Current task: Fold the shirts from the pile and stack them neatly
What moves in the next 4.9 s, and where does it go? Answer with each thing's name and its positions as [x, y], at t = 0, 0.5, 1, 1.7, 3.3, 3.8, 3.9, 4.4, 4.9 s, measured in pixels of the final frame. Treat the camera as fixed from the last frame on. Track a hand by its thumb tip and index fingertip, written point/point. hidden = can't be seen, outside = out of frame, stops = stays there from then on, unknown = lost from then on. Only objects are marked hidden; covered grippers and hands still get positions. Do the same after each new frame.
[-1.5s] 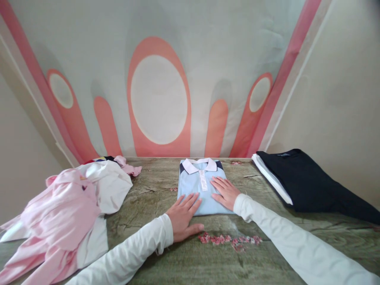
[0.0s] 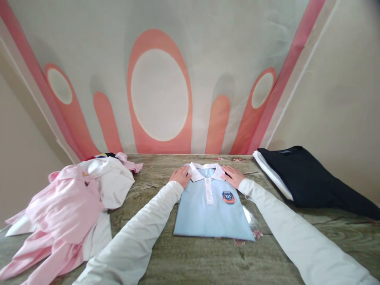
light blue polo shirt: [210, 201] [210, 201] [210, 200] [213, 199] [241, 191] [329, 159] [326, 162] [313, 175] [313, 175]
left hand: [191, 174]/[190, 166] [184, 169]/[179, 162] [190, 165]/[182, 162] [189, 169]/[188, 166] [213, 158]/[212, 155] [283, 122]/[285, 122] unknown
right hand: [223, 174]/[223, 167] [235, 183]/[236, 174] [236, 186]/[237, 179] [234, 182]/[235, 179] [274, 184]/[265, 180] unknown

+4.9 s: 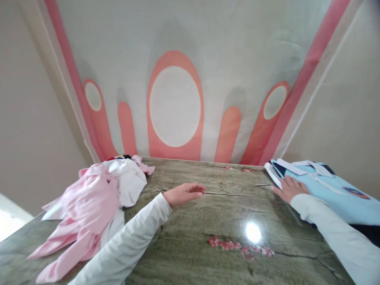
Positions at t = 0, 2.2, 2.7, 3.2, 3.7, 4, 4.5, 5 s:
white T-shirt with pink print: [128, 182] [185, 201] [188, 202] [228, 207] [211, 216] [207, 213] [205, 195] [199, 199]
pink long-sleeved shirt: [90, 207] [114, 210] [121, 200] [130, 189] stops
left hand: [203, 197]/[208, 192] [181, 189]/[184, 176] unknown
right hand: [271, 185]/[279, 178] [201, 201]/[197, 194] [232, 174]/[227, 169] [247, 166]/[242, 168] [236, 183]/[230, 179] [238, 186]/[233, 179] [248, 164]/[247, 164] [237, 173]/[235, 167]

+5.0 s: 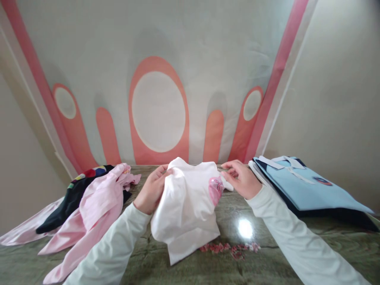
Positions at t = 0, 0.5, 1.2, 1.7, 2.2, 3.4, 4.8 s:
white T-shirt with pink print: [187, 206] [220, 210] [269, 222] [234, 193] [226, 189] [201, 210] [203, 217]
left hand: [175, 171]/[179, 167] [200, 192]/[205, 188] [233, 177]/[235, 182] [209, 169]/[208, 164] [188, 138]/[185, 140] [179, 165]/[180, 158] [192, 204]/[191, 189]
right hand: [222, 175]/[220, 169] [233, 177]/[225, 177] [293, 178]/[280, 172] [275, 150]/[274, 149] [268, 151]/[262, 149] [230, 163]/[225, 157] [239, 181]/[235, 177]

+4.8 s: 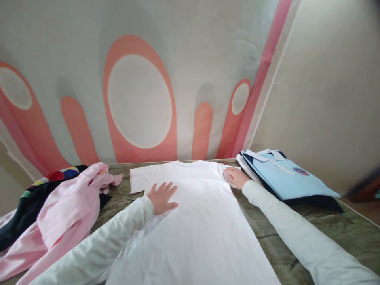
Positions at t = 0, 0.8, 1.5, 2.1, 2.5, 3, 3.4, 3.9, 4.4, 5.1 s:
left hand: [180, 203]/[179, 187] [217, 214]/[214, 194] [243, 229]/[240, 209] [222, 200]/[221, 188] [212, 174]/[210, 168] unknown
right hand: [228, 175]/[224, 172] [229, 172]/[226, 170] [231, 172]/[228, 169] [223, 175]/[219, 170] [223, 176]/[220, 170] [225, 173]/[224, 168] [226, 173]/[225, 168] [221, 172]/[220, 167] [222, 173]/[220, 168] [214, 184]/[212, 175]

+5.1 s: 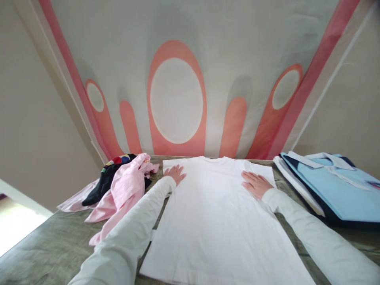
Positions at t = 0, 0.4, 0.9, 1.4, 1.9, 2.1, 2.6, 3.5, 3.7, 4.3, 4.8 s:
white T-shirt with pink print: [217, 212] [217, 215] [216, 214] [231, 216] [231, 216] [231, 216] [231, 216] [231, 216] [231, 205] [223, 209] [217, 205]
left hand: [186, 174]/[186, 168] [171, 179]/[173, 174] [172, 176]/[175, 177] [194, 192]/[194, 181] [193, 192]/[193, 180] [197, 200]/[197, 187] unknown
right hand: [244, 183]/[242, 174] [244, 186]/[241, 177] [251, 204]/[245, 190] [268, 213]/[266, 195] [264, 222]/[258, 200] [267, 218]/[263, 198] [259, 210]/[255, 192] [269, 260]/[257, 238] [268, 276]/[259, 259] outside/[254, 275] [251, 205]/[242, 194]

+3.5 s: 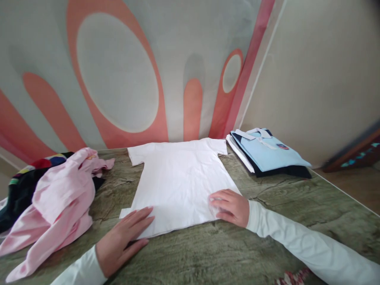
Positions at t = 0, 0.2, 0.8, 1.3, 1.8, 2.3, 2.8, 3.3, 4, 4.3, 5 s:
white T-shirt with pink print: [180, 184] [180, 185] [177, 190] [177, 188] [177, 188] [177, 185] [172, 182] [167, 182] [171, 190] [173, 191] [170, 191]
left hand: [146, 239]/[154, 217] [133, 240]/[141, 226] unknown
right hand: [218, 217]/[210, 204] [217, 229]/[211, 220] [221, 250]/[207, 232] [206, 180]/[199, 173] [198, 151]/[196, 147] [217, 148]/[218, 143] [210, 142]/[214, 143] [184, 141]/[186, 141] [204, 180]/[204, 174] [229, 197]/[227, 194] [211, 205]/[206, 202]

